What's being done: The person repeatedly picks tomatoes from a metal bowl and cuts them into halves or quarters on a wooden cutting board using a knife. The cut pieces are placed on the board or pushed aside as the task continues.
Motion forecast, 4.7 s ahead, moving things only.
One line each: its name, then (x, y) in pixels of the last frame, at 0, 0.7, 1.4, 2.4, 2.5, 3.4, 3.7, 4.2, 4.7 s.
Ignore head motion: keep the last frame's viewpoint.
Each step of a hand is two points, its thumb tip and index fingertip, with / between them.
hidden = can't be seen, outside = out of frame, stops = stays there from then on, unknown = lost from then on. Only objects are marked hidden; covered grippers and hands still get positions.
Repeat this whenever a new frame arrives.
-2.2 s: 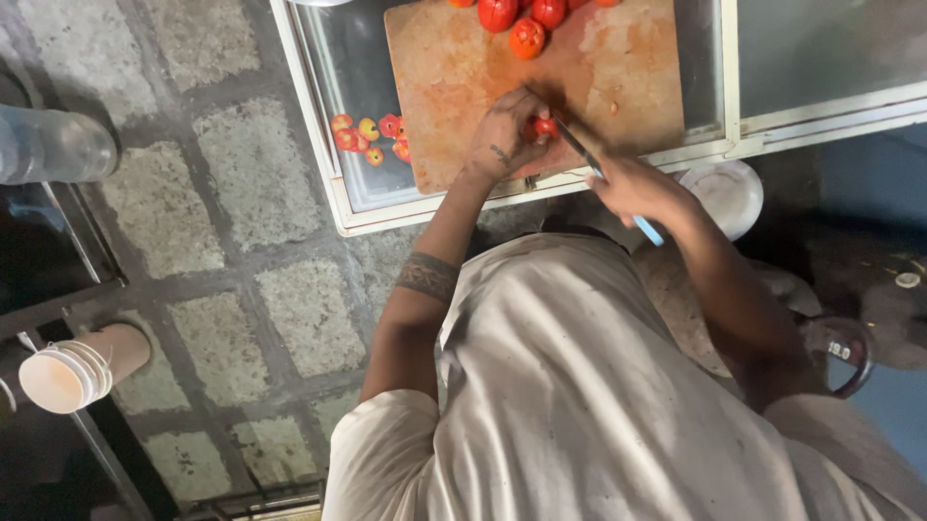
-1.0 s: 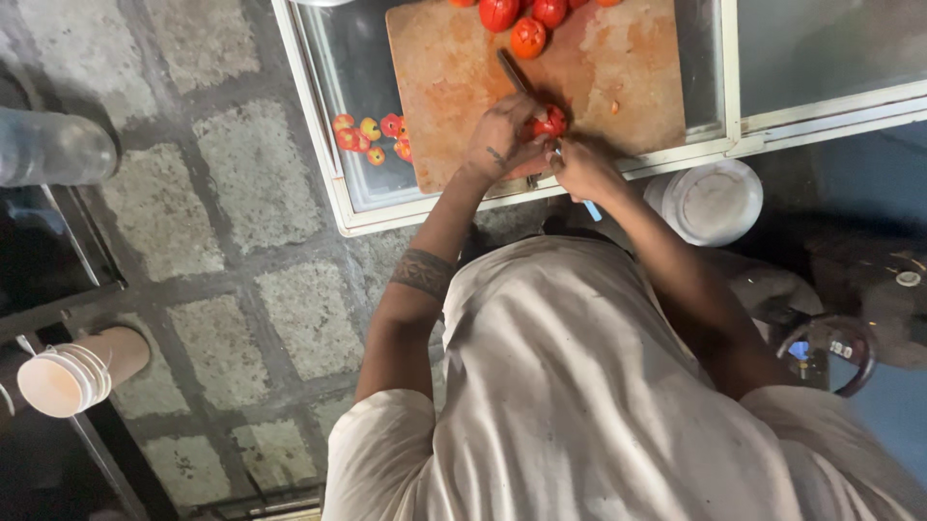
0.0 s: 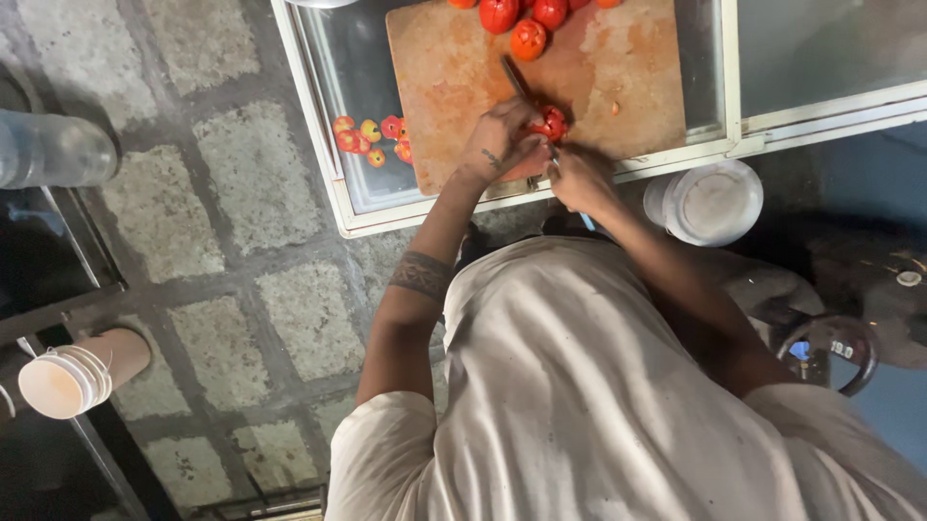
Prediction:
knife with blue handle: (546, 137) (546, 123) (547, 139) (673, 151) (669, 148) (625, 155) (578, 138) (563, 143) (572, 140)
red tomato: (549, 124) (547, 121) (548, 126) (588, 45) (582, 28) (575, 10) stops
small yellow tomato: hidden hidden hidden outside outside (498, 83) (525, 106) (534, 110) (540, 113)
left hand: (537, 143)/(537, 120) (535, 143)/(537, 121) (532, 146)/(526, 123) (601, 41)/(593, 3) (565, 26)/outside (514, 94)/(485, 66) (538, 125)/(514, 92) (536, 134)/(531, 96) (540, 130)/(539, 103)
right hand: (550, 165)/(556, 162) (544, 146)/(559, 163) (545, 165)/(562, 180) (656, 172)/(660, 188) (653, 174)/(657, 186) (616, 187)/(619, 196) (581, 168)/(591, 158) (563, 167)/(574, 159) (564, 171)/(576, 170)

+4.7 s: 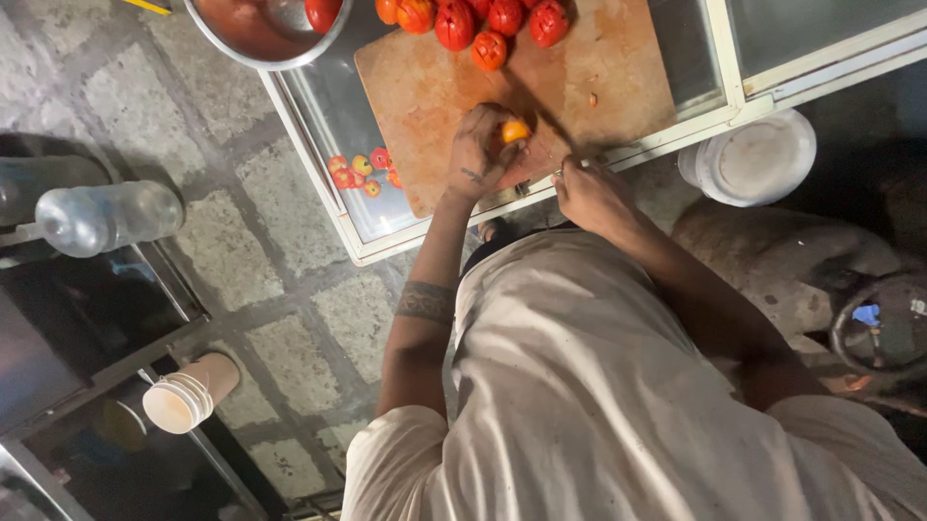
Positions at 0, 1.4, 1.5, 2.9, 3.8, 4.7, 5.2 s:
knife with blue handle: (559, 146) (587, 165) (567, 165) (366, 133) (560, 177) (510, 143) (535, 154)
small yellow tomato: (514, 132) (490, 147) (462, 162) (390, 212) (488, 141) stops
left hand: (520, 145)/(512, 120) (508, 155)/(492, 130) (477, 176)/(465, 151) (386, 214)/(391, 192) (486, 152)/(489, 129) (486, 148)/(490, 121) (488, 149)/(487, 121)
right hand: (554, 180)/(569, 176) (588, 195)/(602, 188) (569, 195)/(583, 189) (379, 168)/(388, 152) (565, 199)/(576, 187) (515, 166)/(532, 165) (544, 179)/(544, 142)

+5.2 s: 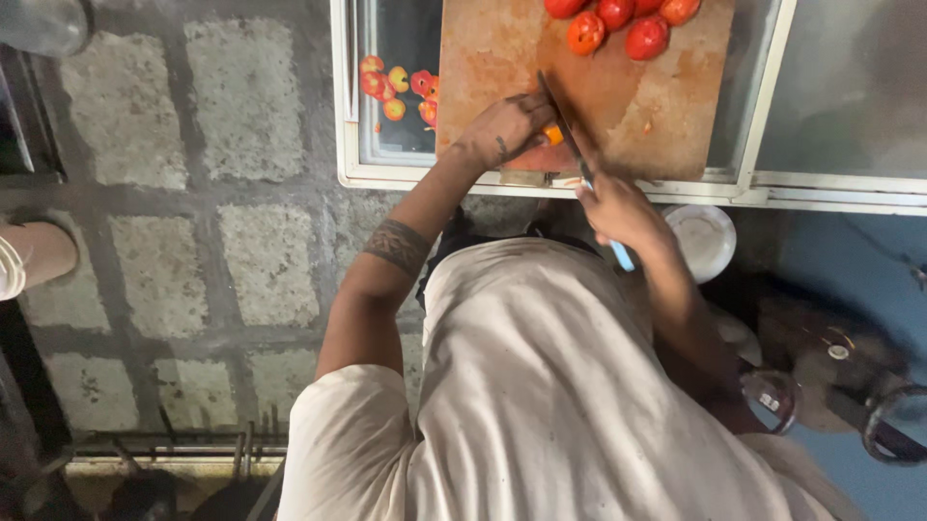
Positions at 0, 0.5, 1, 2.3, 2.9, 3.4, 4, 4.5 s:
knife with blue handle: (582, 166) (588, 179) (556, 146) (597, 179) (573, 142) (598, 192) (573, 135) (583, 185)
small yellow tomato: (550, 135) (553, 134) (562, 123) (555, 128) (556, 126) (557, 129) (558, 126) (568, 117)
right hand: (585, 192)/(591, 159) (587, 198)/(598, 211) (553, 172)/(563, 181) (597, 207)/(597, 208) (563, 160)/(575, 174) (595, 214)/(608, 227) (566, 153)/(579, 167) (577, 206)/(589, 217)

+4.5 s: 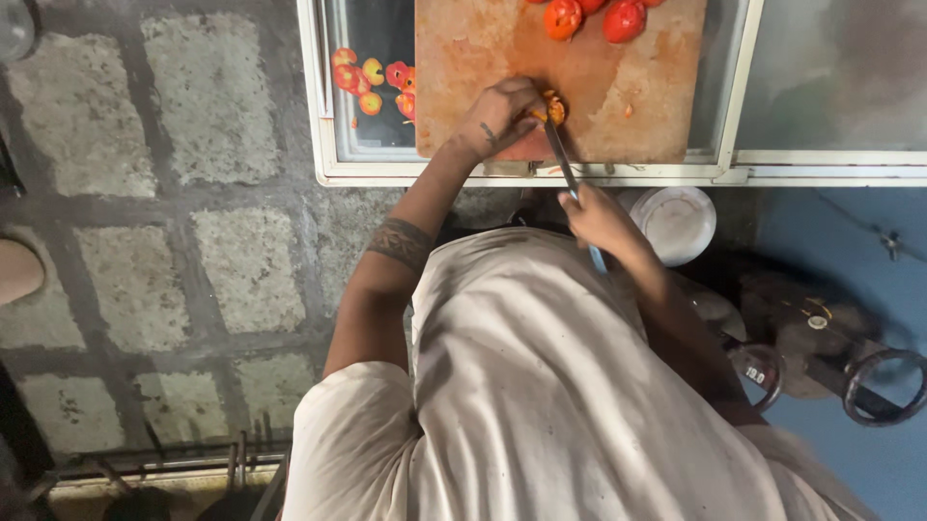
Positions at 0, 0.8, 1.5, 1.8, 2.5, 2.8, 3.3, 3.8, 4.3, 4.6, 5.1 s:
knife with blue handle: (568, 175) (638, 149) (661, 171) (658, 165) (613, 151) (595, 173) (560, 216) (628, 169) (687, 176) (650, 173) (661, 188)
small yellow tomato: (549, 109) (582, 77) (684, 74) stops
orange-red tomato: hidden hidden outside outside (489, 123) (513, 184) (528, 181) (539, 166) (609, 118) (618, 126) (617, 136)
left hand: (534, 125)/(538, 109) (585, 95)/(582, 56) outside outside (505, 129)/(496, 107) (527, 187)/(531, 178) (535, 187)/(536, 162) (562, 178)/(538, 146) (619, 141)/(616, 100) (617, 151)/(622, 110) (605, 150)/(624, 120)
right hand: (563, 196)/(575, 207) (620, 174)/(622, 186) (643, 189)/(639, 205) (640, 183)/(638, 201) (596, 135)/(596, 143) (521, 112)/(500, 126) (505, 123)/(486, 128) (613, 195)/(622, 205) (665, 201)/(665, 210) (644, 196)/(645, 197) (659, 210)/(671, 221)

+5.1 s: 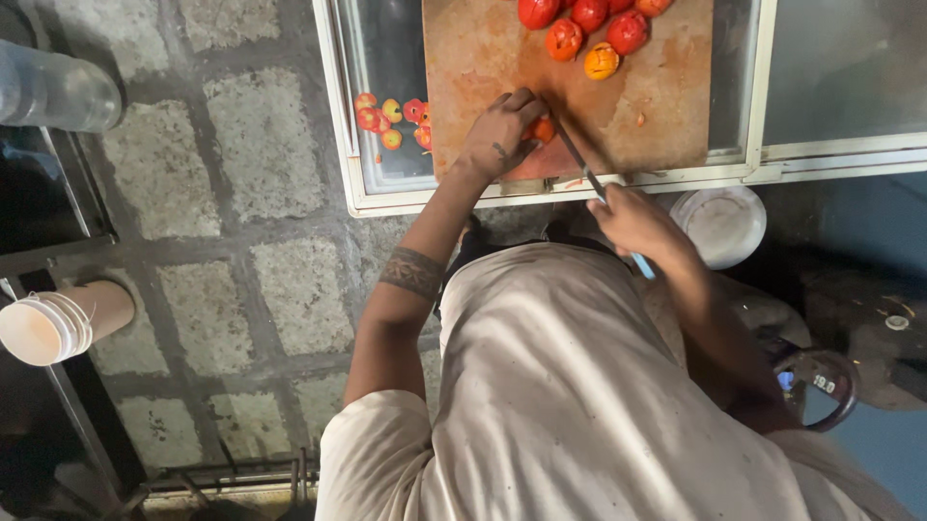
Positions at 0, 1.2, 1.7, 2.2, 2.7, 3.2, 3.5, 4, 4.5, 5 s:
knife with blue handle: (591, 179) (565, 170) (579, 176) (547, 121) (570, 169) (548, 131) (578, 186) (560, 135) (553, 157) (548, 165)
orange-red tomato: (542, 130) (538, 132) (536, 133) (536, 130) (532, 127) (534, 132) (535, 129) (536, 124) (526, 135) (516, 133)
left hand: (533, 145)/(545, 114) (527, 145)/(540, 115) (530, 144)/(536, 116) (527, 142)/(533, 116) (528, 140)/(532, 115) (529, 142)/(532, 117) (529, 145)/(530, 121) (532, 146)/(529, 120) (520, 153)/(532, 112) (540, 152)/(504, 118)
right hand: (590, 202)/(607, 212) (560, 189)/(569, 191) (568, 193)/(580, 197) (543, 146)/(556, 152) (561, 189)/(575, 198) (541, 150)/(557, 161) (569, 200)/(581, 204) (551, 160)/(566, 171) (547, 175)/(553, 179) (544, 184)/(555, 194)

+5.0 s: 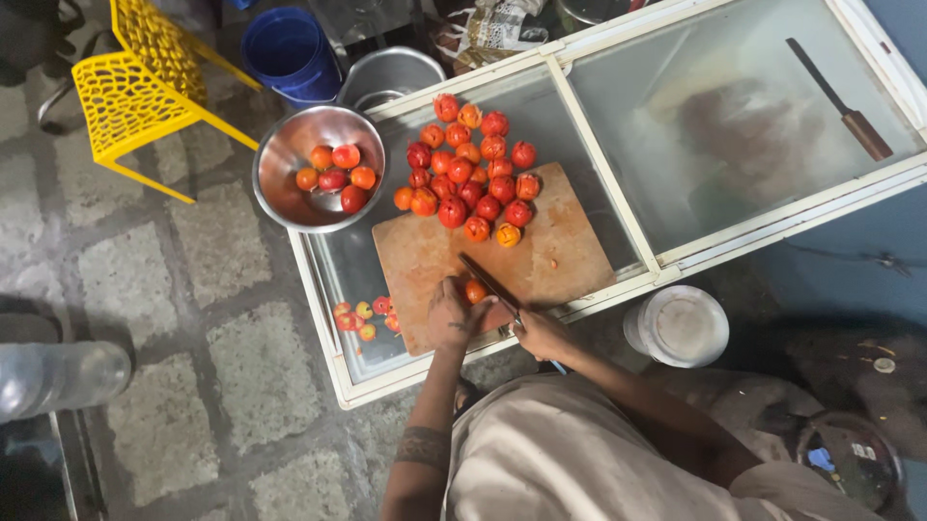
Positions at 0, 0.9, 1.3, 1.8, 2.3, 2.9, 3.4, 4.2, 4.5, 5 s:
knife with blue handle: (510, 308) (494, 277) (530, 314) (517, 303) (518, 284) (509, 289) (495, 280) (520, 312) (504, 288) (521, 306)
left hand: (496, 299)/(461, 282) (487, 299)/(479, 276) (487, 296)/(479, 278) (486, 296)/(478, 278) (492, 291)/(470, 266) (484, 303)/(473, 276) stops
right hand: (511, 324)/(524, 330) (498, 295)/(508, 287) (535, 332)/(545, 327) (525, 324)/(523, 304) (518, 302)/(532, 306) (508, 305)/(522, 312) (496, 296)/(511, 303) (521, 327)/(533, 330) (504, 306)/(517, 309) (521, 323)/(519, 300)

